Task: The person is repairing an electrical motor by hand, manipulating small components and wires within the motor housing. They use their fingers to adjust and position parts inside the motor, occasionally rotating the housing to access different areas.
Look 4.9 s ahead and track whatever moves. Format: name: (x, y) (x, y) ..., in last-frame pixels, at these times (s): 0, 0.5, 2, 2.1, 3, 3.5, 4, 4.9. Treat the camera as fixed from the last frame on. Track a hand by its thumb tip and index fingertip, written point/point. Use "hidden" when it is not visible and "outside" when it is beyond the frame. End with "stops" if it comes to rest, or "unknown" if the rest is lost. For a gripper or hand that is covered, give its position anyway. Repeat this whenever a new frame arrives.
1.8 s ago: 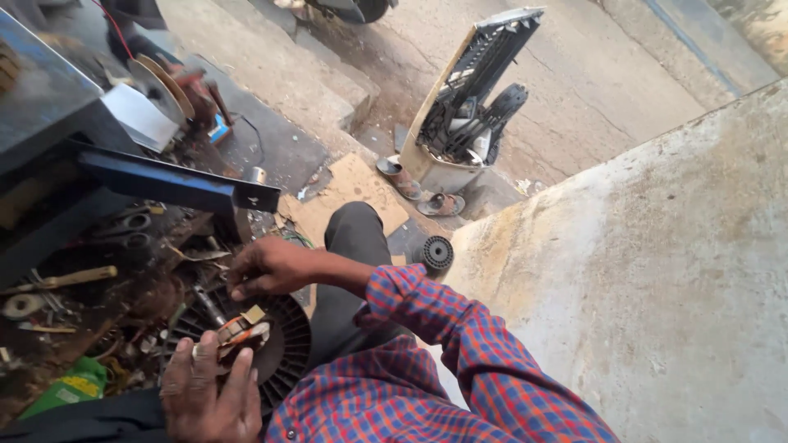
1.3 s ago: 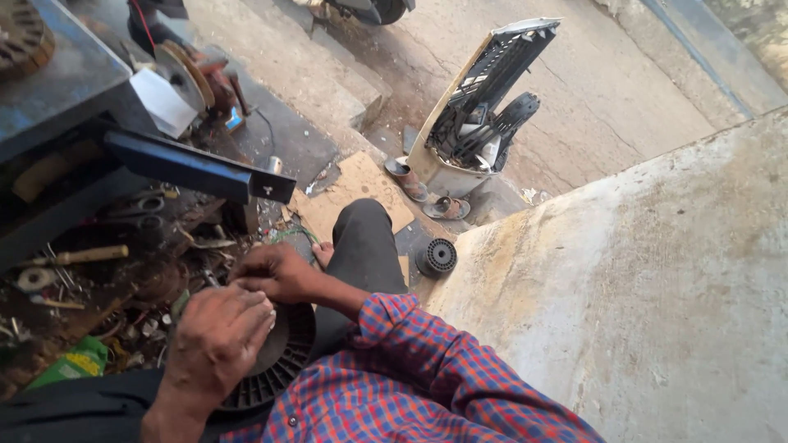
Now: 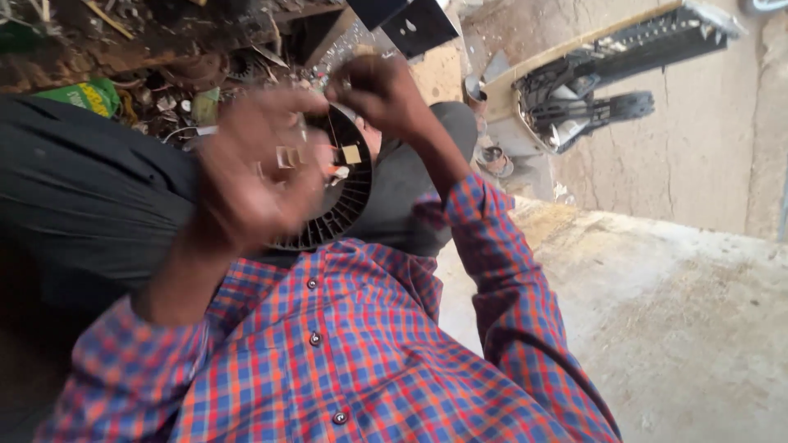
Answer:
motor stator with shaft and black ribbed base: (318, 162) (315, 159) (294, 167) (294, 167) (310, 163) (309, 161) (301, 162) (310, 161)
left hand: (315, 151)/(306, 146) (320, 187)/(326, 173) (293, 121)/(294, 117) (291, 132)/(293, 127) (305, 105)/(309, 101) (308, 191)/(315, 179) (322, 126)/(313, 112) (294, 131)/(299, 122)
right hand: (328, 88)/(331, 82) (384, 207)/(380, 199) (314, 166)/(314, 143) (327, 175)/(320, 153) unknown

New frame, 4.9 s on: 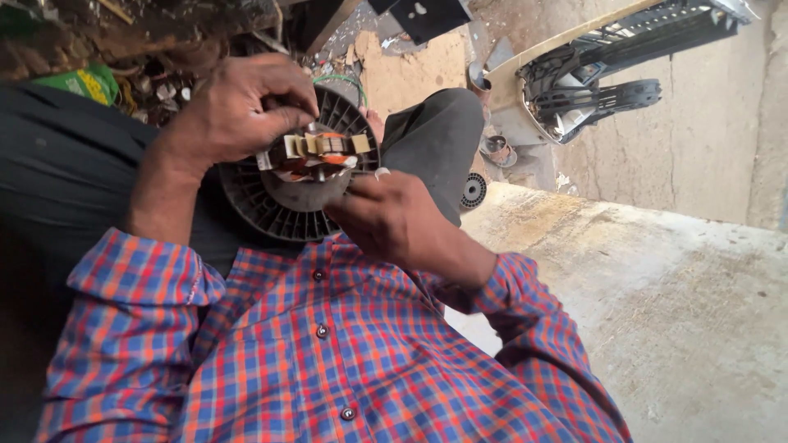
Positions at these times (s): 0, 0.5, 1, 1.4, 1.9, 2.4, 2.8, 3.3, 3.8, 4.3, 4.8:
motor stator with shaft and black ribbed base: (315, 150) (319, 151) (316, 153) (319, 152) (321, 151) (314, 151) (324, 149) (324, 150) (303, 153) (312, 163) (305, 188)
left hand: (299, 119)/(303, 110) (311, 123)/(310, 122) (304, 111)/(309, 104) (319, 176)/(311, 166) (328, 141)/(327, 126) (347, 122)/(334, 103) (313, 172)/(311, 165) (327, 153)/(335, 140) (317, 122)/(323, 107) (304, 201)/(313, 183) (305, 223)/(304, 213)
right hand: (339, 219)/(329, 204) (350, 211)/(347, 194) (364, 222)/(355, 208) (356, 115)/(358, 109) (357, 203)/(359, 195) (340, 122)/(344, 111) (363, 101)/(363, 93) (372, 173)/(363, 169) (332, 181)/(325, 166) (330, 124)/(334, 118) (301, 119)/(310, 109)

